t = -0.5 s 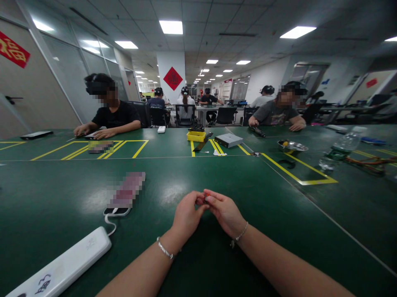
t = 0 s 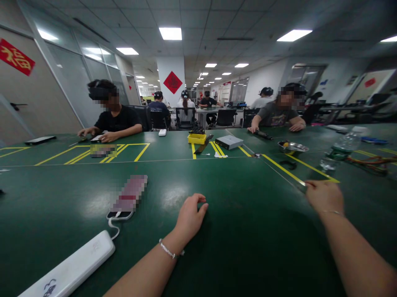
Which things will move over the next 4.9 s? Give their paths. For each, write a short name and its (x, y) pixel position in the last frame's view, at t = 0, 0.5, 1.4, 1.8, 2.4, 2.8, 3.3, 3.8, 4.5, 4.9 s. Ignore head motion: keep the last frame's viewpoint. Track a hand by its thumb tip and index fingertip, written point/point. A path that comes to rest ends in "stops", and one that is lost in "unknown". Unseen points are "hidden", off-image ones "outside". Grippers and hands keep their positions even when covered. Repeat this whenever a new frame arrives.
small silver metal connector: hidden hidden hidden hidden hidden hidden (206, 205) (202, 200) stops
small orange plastic cap: hidden hidden hidden hidden hidden (342, 213) (342, 213) hidden hidden (210, 198)
left hand: (205, 205)/(205, 200) (204, 207)/(204, 201) (206, 211)/(207, 200) (205, 212)/(207, 201) (206, 211)/(208, 202) (213, 214)/(210, 200) (206, 208)/(207, 202) (203, 205)/(202, 201) (203, 200)/(204, 194) (200, 198)/(204, 193)

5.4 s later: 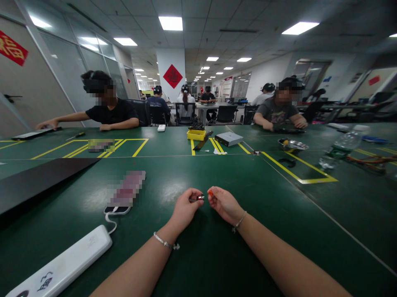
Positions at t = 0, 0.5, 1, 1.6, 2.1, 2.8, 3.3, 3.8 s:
small silver metal connector: (200, 198) (202, 196) (199, 196) (200, 196) (200, 196) (225, 185) hidden hidden
small orange plastic cap: (211, 193) (210, 194) (208, 195) (205, 193) (205, 193) (227, 183) hidden hidden
right hand: (212, 188)/(209, 193) (211, 188)/(209, 193) (209, 190)/(208, 193) (211, 189)/(203, 192) (210, 192)/(203, 193) (229, 178)/(227, 178) unknown

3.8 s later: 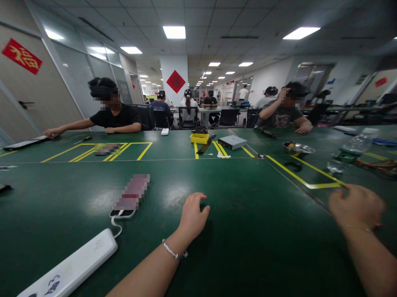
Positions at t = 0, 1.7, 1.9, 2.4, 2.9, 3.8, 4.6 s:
small silver metal connector: hidden hidden (243, 191) (209, 205) (207, 201) (204, 194) (205, 199)
left hand: (206, 207)/(207, 199) (211, 210)/(213, 205) (211, 206)/(213, 202) (209, 203)/(209, 201) (203, 198)/(202, 195) (204, 196)/(208, 195) (204, 196)/(208, 199)
right hand: (321, 186)/(316, 175) (303, 191)/(299, 193) (249, 192)/(243, 189) (235, 198)/(229, 187) (330, 207)/(330, 211) (214, 194)/(213, 196) (218, 197)/(215, 196)

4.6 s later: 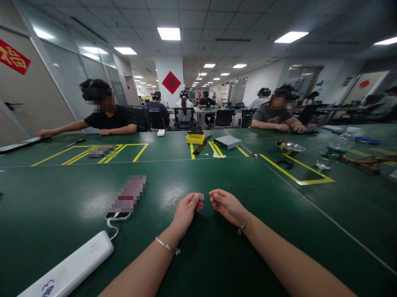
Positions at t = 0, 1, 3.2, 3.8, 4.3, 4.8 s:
small silver metal connector: (202, 198) (203, 198) hidden (344, 212) hidden hidden
small orange plastic cap: hidden (206, 196) hidden (345, 212) stops
left hand: (200, 195)/(204, 198) (204, 200)/(204, 197) (205, 201)/(203, 194) (205, 206)/(206, 192) stops

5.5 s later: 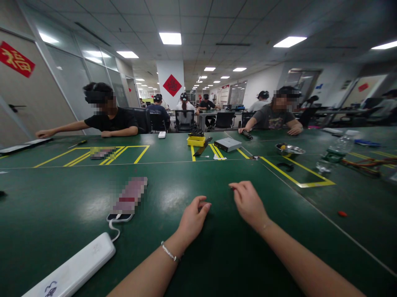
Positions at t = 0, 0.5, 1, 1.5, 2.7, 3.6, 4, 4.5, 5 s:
small silver metal connector: hidden hidden hidden (199, 198) (202, 198) (205, 201) (203, 200) (227, 191) (262, 198)
small orange plastic cap: (342, 214) (342, 214) (342, 214) hidden (213, 199) (209, 199) (208, 199) (229, 189) (267, 198)
left hand: (208, 205)/(208, 199) (209, 204)/(210, 202) (201, 201)/(198, 196) (200, 200)/(198, 195) (200, 200)/(199, 195) (204, 204)/(205, 200) (203, 203)/(202, 200) (204, 207)/(198, 190) (201, 207)/(198, 195)
right hand: (240, 190)/(234, 185) (208, 211)/(202, 201) (295, 192)/(300, 186) (314, 198)/(310, 202) (212, 198)/(209, 198) (209, 200)/(205, 198) (209, 200)/(202, 198) (231, 186)/(228, 184) (340, 208)/(338, 210)

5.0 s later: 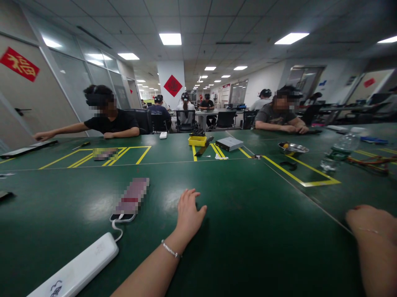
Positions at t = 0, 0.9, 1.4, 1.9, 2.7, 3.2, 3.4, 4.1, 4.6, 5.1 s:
small silver metal connector: (268, 198) (351, 214) hidden hidden hidden (205, 203) (202, 198) (201, 198) (202, 196) (204, 199)
small orange plastic cap: (266, 197) (352, 215) (352, 215) (352, 215) (352, 215) (306, 204) (290, 200) (240, 189) (214, 199) (212, 197)
left hand: (203, 207)/(200, 195) (207, 213)/(209, 203) (204, 211)/(207, 204) (205, 211)/(207, 206) (213, 206)/(215, 203) (206, 200)/(205, 200) (200, 196)/(203, 197) (197, 194)/(201, 195) (200, 196)/(204, 197) (203, 202)/(203, 196)
right hand: (346, 208)/(344, 210) (212, 221)/(204, 207) (332, 195)/(348, 193) (338, 207)/(347, 205) (212, 213)/(206, 202) (325, 201)/(331, 200) (330, 210)/(330, 210) (242, 187)/(240, 185) (214, 196)/(213, 198) (214, 197)/(210, 194)

